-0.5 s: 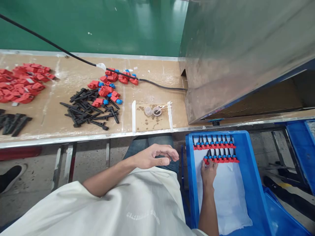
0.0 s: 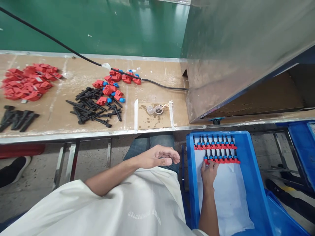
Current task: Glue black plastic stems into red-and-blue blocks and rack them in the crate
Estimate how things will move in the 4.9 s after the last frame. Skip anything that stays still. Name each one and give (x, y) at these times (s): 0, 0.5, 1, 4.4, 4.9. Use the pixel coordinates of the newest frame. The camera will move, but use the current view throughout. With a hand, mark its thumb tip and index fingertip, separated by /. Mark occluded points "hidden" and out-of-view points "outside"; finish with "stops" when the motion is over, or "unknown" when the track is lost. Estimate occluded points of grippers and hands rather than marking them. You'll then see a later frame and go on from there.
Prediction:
black plastic stem: hidden hidden hidden (87, 84) (99, 100)
left hand: (172, 163)/(178, 161) (165, 161)/(172, 160) (117, 131)/(131, 127) (79, 85)/(86, 83) (78, 87)/(113, 89)
right hand: (204, 160)/(206, 160) (207, 162)/(213, 161) (155, 132)/(158, 130) (162, 109)/(172, 106) (157, 93)/(168, 92)

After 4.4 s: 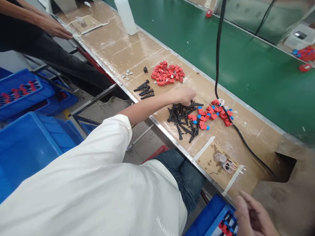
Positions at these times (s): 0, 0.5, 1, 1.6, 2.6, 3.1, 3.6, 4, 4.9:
black plastic stem: (190, 103) (209, 151) (213, 164) (212, 166) (213, 166) (214, 167) (214, 167) (216, 173) (217, 176)
wooden cotton swab: hidden hidden hidden (236, 168) (233, 166) (236, 169) (238, 172) (240, 174) (242, 181)
left hand: (186, 102)/(189, 101) (216, 145)/(219, 143) (218, 161)/(218, 157) (219, 163)/(218, 162) (221, 166)/(221, 167) unknown
right hand: (242, 194)/(247, 191) (253, 179)/(256, 177) (219, 175)/(216, 175) (237, 171)/(236, 167) (230, 171)/(231, 168) unknown

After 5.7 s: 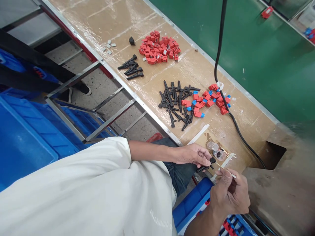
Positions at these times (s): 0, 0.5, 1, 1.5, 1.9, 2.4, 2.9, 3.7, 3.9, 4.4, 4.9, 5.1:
black plastic stem: (206, 165) (204, 164) (204, 165) (202, 165) (200, 165) (198, 164) (197, 165) (197, 164) (197, 163) (200, 164) stops
wooden cotton swab: (224, 170) (219, 171) (220, 171) (223, 168) (214, 170) (225, 178) (215, 172) (239, 173) (226, 159) (228, 160) (232, 173) (225, 170)
left hand: (213, 167)/(210, 163) (213, 165)/(209, 162) (211, 165)/(208, 161) (210, 166)/(206, 161) (208, 165)/(206, 162) (203, 165)/(204, 163) (203, 164)/(204, 164) (200, 163)/(204, 163) (201, 163)/(204, 163) (205, 165)/(206, 162) stops
right hand: (226, 171)/(225, 169) (219, 172)/(218, 170) (220, 172)/(219, 171) (224, 169)/(225, 170) (215, 171)/(214, 170) (227, 180)/(225, 177) (216, 175)/(215, 172) (242, 174)/(240, 171) (226, 162)/(226, 160) (232, 162)/(230, 163) (237, 172)/(235, 175) (229, 170)/(228, 172)

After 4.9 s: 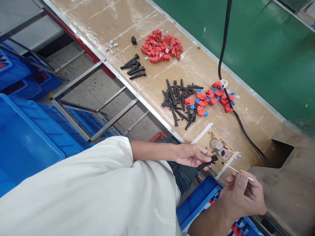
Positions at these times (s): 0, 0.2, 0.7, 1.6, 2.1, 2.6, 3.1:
black plastic stem: (207, 163) (207, 163) (204, 161) (196, 154) (187, 144) (184, 140) (185, 147)
wooden cotton swab: (237, 172) (230, 169) (219, 165) (231, 155) (231, 155) (231, 155) hidden
red-and-blue block: hidden hidden hidden hidden (203, 107) (231, 115) (218, 149)
left hand: (213, 163)/(212, 161) (212, 163)/(212, 161) (210, 162)/(209, 159) (200, 153)/(202, 151) (189, 143)/(190, 141) (186, 138)/(188, 138) (189, 146)/(191, 143)
right hand: (243, 171)/(240, 174) (235, 169)/(234, 171) (219, 168)/(217, 167) (247, 161)/(258, 157) (202, 113)/(203, 113) (229, 113)/(226, 106) (218, 150)/(218, 135)

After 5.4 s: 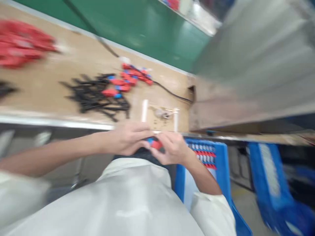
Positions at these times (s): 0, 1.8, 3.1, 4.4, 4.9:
black plastic stem: hidden (160, 136) (188, 158) hidden hidden
red-and-blue block: (155, 144) (164, 143) (188, 164) hidden hidden
left hand: (152, 143)/(158, 137) (154, 140)/(170, 143) (173, 169)/(177, 166) (104, 98)/(115, 97) (104, 72)/(112, 71)
right hand: (152, 149)/(154, 142) (165, 138)/(157, 146) (187, 162)/(189, 162) unknown

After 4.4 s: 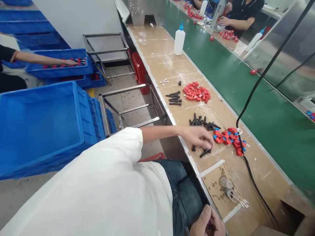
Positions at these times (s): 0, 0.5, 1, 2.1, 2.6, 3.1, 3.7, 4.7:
black plastic stem: hidden hidden (224, 139) hidden hidden (213, 176) (217, 179) (228, 183)
left hand: (210, 151)/(211, 150) (211, 127)/(214, 128) (226, 144)/(223, 146) unknown

